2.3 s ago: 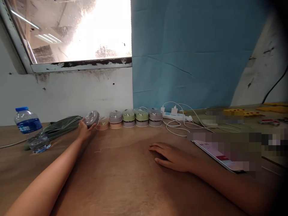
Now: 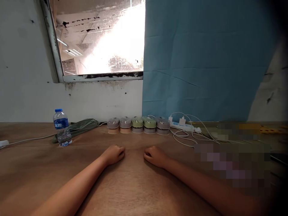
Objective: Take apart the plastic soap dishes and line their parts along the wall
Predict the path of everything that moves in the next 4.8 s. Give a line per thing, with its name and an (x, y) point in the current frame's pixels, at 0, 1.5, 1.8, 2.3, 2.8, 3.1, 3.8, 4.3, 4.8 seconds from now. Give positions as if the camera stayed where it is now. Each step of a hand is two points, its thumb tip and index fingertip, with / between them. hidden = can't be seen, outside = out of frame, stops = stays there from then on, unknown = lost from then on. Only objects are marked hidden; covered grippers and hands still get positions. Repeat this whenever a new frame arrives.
gray soap dish shell: (113, 124) (113, 124) (113, 124) (116, 122) (112, 126) (133, 146) (134, 152) stops
clear soap dish lid: (113, 121) (113, 121) (113, 121) (115, 120) (112, 123) (132, 142) (134, 148) (132, 145) (118, 143)
left hand: (124, 152)/(122, 155) (123, 153)/(120, 156) (121, 145)/(121, 145) (119, 124)/(111, 119) (115, 128)/(106, 124) (134, 154)/(130, 140) (130, 161)/(130, 142) (127, 145)/(127, 141) (109, 139)/(111, 135)
right hand: (145, 154)/(148, 159) (147, 156)/(150, 160) (146, 155)/(150, 159) (147, 157)/(149, 160) (147, 156)/(149, 160) (147, 156)/(150, 161) (149, 160)/(147, 160) (148, 161)/(142, 155) (148, 161)/(141, 154)

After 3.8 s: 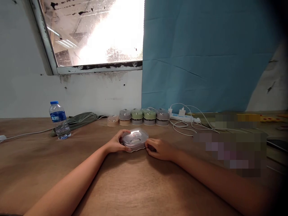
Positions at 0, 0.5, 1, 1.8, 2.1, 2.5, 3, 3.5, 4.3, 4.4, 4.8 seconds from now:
gray soap dish shell: (135, 142) (134, 143) (134, 143) (136, 144) (136, 140) (131, 133) (129, 133) (106, 118) (97, 127) stops
clear soap dish lid: (135, 137) (132, 135) (118, 134) stops
left hand: (130, 151)/(130, 133) (127, 136)/(127, 132) (109, 131)/(110, 127) (133, 154)/(137, 148) (132, 143)/(134, 142) (124, 130)/(129, 131) (118, 125)/(125, 127) (95, 119)/(103, 118) (101, 131)/(99, 129) (101, 132)/(100, 129) (97, 133)/(97, 129)
right hand: (149, 149)/(148, 150) (149, 150)/(142, 145) (149, 150)/(141, 144) (150, 149)/(144, 146) (150, 151)/(144, 148) (148, 157)/(136, 150) stops

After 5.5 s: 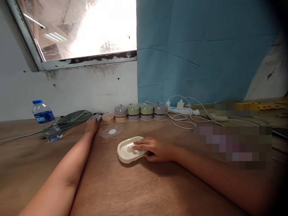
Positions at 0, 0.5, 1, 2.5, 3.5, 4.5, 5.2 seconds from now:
clear soap dish lid: (112, 131) (112, 131) (92, 133) (82, 133) stops
cream soap dish tray: (131, 150) (132, 150) (133, 150) (134, 148) (149, 115) (107, 127) (109, 120)
pink soap dish shell: (108, 119) (108, 119) (108, 119) (109, 124) (140, 138) stops
clear soap dish lid: (108, 115) (108, 115) (108, 115) (109, 120) (140, 131) stops
left hand: (98, 124)/(98, 121) (111, 129)/(113, 128) (92, 140)/(93, 142) (109, 126)/(110, 122) (133, 140)/(139, 128) (105, 136)/(110, 137) (107, 124)/(110, 120)
right hand: (146, 155)/(133, 148) (146, 156)/(133, 148) (146, 157)/(133, 149) (146, 155)/(134, 148) (155, 123)/(152, 121) (147, 144)/(138, 137) (147, 145)/(138, 137)

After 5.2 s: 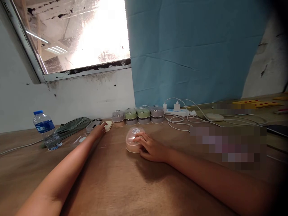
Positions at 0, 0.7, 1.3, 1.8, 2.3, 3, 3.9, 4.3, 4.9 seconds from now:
pink soap dish shell: (135, 143) (135, 143) (133, 143) (128, 150) (122, 151) (123, 146) stops
clear soap dish lid: (135, 136) (135, 136) (134, 135) (131, 140) (125, 140) (113, 137) (85, 132) (82, 136) (82, 137)
left hand: (105, 130)/(108, 126) (108, 131)/(110, 130) (109, 133)/(111, 127) (125, 153)/(125, 140) (120, 152)/(119, 137) (107, 140)/(109, 140) (82, 137)/(83, 136) (80, 142)/(82, 142) (82, 145)/(82, 145)
right hand: (142, 150)/(133, 142) (143, 150)/(133, 142) (142, 149)/(130, 141) (140, 157)/(126, 152) (141, 157)/(127, 151) stops

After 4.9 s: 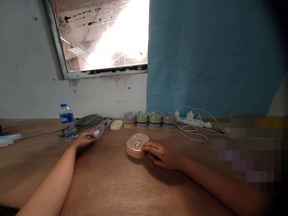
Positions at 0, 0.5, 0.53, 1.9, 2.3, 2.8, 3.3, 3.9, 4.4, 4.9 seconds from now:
pink soap dish shell: (137, 146) (138, 145) (138, 145) (139, 143) (139, 142) (141, 140) (141, 141) (112, 112) (109, 118) (108, 120)
cream soap dish tray: hidden hidden hidden hidden hidden (140, 151) (142, 156) (146, 148) (148, 145) (148, 145)
left hand: (96, 140)/(96, 139) (97, 139)/(96, 139) (97, 139)/(95, 139) (152, 157)/(152, 140) (143, 153)/(138, 148) (141, 144)/(136, 144) (143, 149)/(137, 145) (115, 116)/(112, 114) (111, 121)/(107, 122) (110, 123)/(107, 122)
right hand: (152, 157)/(141, 149) (152, 157)/(141, 149) (152, 157)/(141, 149) (154, 158)/(143, 149) (155, 155)/(145, 149) (154, 154)/(146, 150) (154, 155)/(149, 155) stops

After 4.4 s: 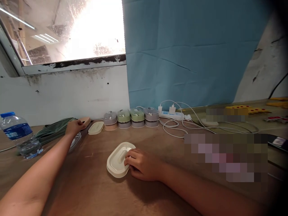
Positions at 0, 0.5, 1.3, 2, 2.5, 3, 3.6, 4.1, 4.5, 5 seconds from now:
pink soap dish shell: (84, 122) (83, 125) (76, 129) (76, 129) (76, 129) (80, 127) (85, 126) (80, 127) stops
cream soap dish tray: (121, 160) (120, 160) (119, 160) (92, 121) (97, 126) stops
gray soap dish with clear lid: (110, 118) (110, 118) (110, 118) (110, 118) (110, 118) (110, 118) (110, 118) (110, 117) (104, 122) (116, 152)
left hand: (86, 126)/(83, 127) (85, 128)/(82, 128) (115, 177)/(122, 172) (94, 124)/(95, 124) (96, 130)/(97, 128) unknown
right hand: (131, 167)/(126, 167) (132, 167)/(126, 168) (131, 167)/(123, 167) (128, 174)/(124, 173) (129, 171)/(125, 172) (129, 170)/(125, 172) (130, 170)/(125, 173) (130, 171)/(126, 174) (130, 170)/(124, 171) (131, 168)/(120, 160)

